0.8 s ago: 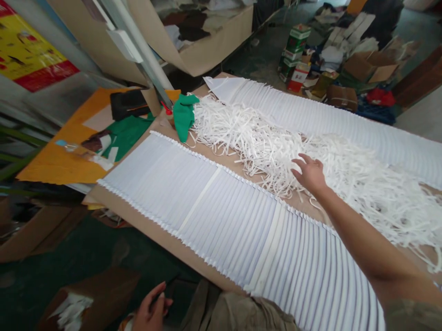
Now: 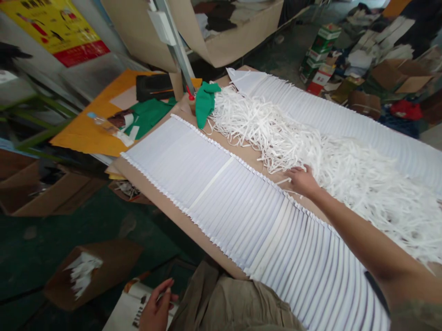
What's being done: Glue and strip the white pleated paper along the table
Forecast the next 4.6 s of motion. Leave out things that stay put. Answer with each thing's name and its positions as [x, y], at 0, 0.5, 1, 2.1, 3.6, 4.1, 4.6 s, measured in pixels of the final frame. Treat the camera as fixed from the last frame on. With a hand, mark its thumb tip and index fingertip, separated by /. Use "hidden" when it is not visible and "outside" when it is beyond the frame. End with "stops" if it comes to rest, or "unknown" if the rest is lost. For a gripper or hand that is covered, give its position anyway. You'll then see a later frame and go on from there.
narrow white paper strip: [284, 181] [260, 159] [430, 205] [246, 291] [251, 209] stops
right hand: [290, 180]/[283, 177] [261, 157]/[261, 158] outside [243, 301]/[245, 291] [269, 183]/[271, 185] [267, 181]/[269, 182] [265, 183]/[268, 184]

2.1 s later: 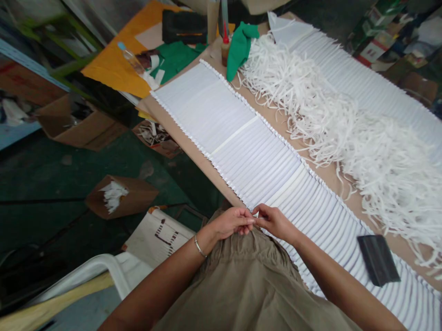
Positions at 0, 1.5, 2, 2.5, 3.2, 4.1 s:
narrow white paper strip: [256, 215] [266, 166] [265, 164] [263, 166] [261, 166] hidden
left hand: [255, 222]/[250, 224] [240, 188]/[240, 192] [240, 188]/[240, 192] [238, 188]/[239, 192] [239, 187]/[238, 191] [260, 186]/[262, 186]
right hand: [252, 221]/[253, 218] [288, 146]/[290, 149] [286, 144]/[288, 146] [284, 146]/[287, 148] [281, 145]/[284, 147] [322, 171]/[324, 172]

